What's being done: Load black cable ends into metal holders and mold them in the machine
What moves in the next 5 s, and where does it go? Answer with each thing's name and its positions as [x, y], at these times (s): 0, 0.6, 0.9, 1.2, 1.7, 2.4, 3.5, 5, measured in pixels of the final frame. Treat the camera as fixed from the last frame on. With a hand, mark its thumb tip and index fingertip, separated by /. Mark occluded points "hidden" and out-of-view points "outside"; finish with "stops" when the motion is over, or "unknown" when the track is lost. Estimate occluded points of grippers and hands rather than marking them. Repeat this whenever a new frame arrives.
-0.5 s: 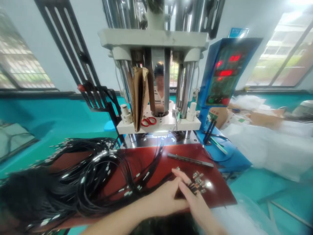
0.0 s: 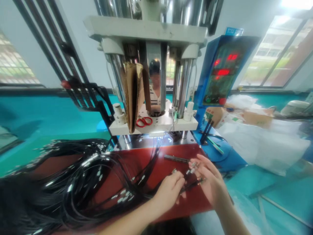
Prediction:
bundle of black cables: [149, 196] [128, 198] [132, 194] [130, 190] [137, 194] [150, 185] [148, 194] [151, 195]
long metal holder bar: [182, 160] [182, 160] [182, 160] [182, 160] [182, 160] [182, 160] [186, 162] [192, 169]
left hand: [184, 177]/[185, 186] [165, 160]/[168, 168] [157, 155]/[163, 146] [154, 147]/[164, 141] [180, 158]/[185, 164] [191, 173]/[190, 173] [184, 169]/[181, 171] [187, 171]/[187, 178]
right hand: [202, 165]/[200, 156] [164, 143]/[157, 140] [143, 143]/[137, 146] [129, 143]/[127, 145] [162, 146]/[156, 146] [176, 148]/[172, 154] [203, 171]/[195, 165] [195, 172]/[191, 181]

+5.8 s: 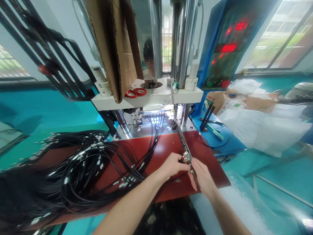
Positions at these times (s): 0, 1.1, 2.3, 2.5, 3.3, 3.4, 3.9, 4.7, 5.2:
left hand: [190, 168]/[187, 167] [188, 163]/[185, 161] [185, 153]/[183, 159] [185, 150]/[185, 156] [183, 154]/[181, 158] [184, 154]/[182, 156] [185, 151]/[180, 153] [179, 145]/[176, 149] [173, 136]/[172, 142]
right hand: [191, 159]/[190, 168] [194, 159]/[190, 152] [195, 159]/[191, 152] [194, 159]/[190, 152] stops

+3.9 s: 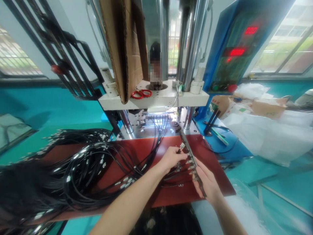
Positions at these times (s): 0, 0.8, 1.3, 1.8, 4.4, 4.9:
bundle of black cables: [152, 155] [152, 155] [152, 155] [152, 155] [162, 135] [181, 153]
long metal holder bar: [159, 116] [159, 116] [159, 116] [159, 116] hidden [176, 122]
left hand: [188, 156]/[184, 157] [183, 149]/[179, 153] [177, 140]/[176, 145] [180, 146]/[176, 150] [164, 136]/[167, 132] [187, 139]/[195, 140]

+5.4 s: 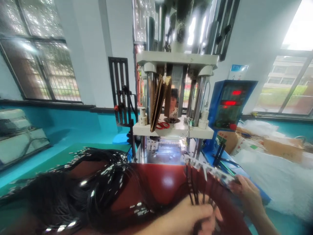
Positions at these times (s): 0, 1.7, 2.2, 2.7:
bundle of black cables: [201, 209] [137, 156] [110, 139] [101, 151]
left hand: [215, 212]/[221, 222] [133, 146]/[135, 147] [95, 127]/[96, 127] [99, 143]/[93, 142]

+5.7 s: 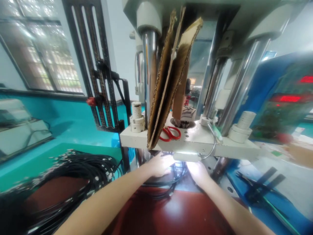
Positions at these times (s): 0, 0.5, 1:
right hand: [189, 164]/[185, 162] [194, 159]/[190, 156] [193, 165]/[185, 159]

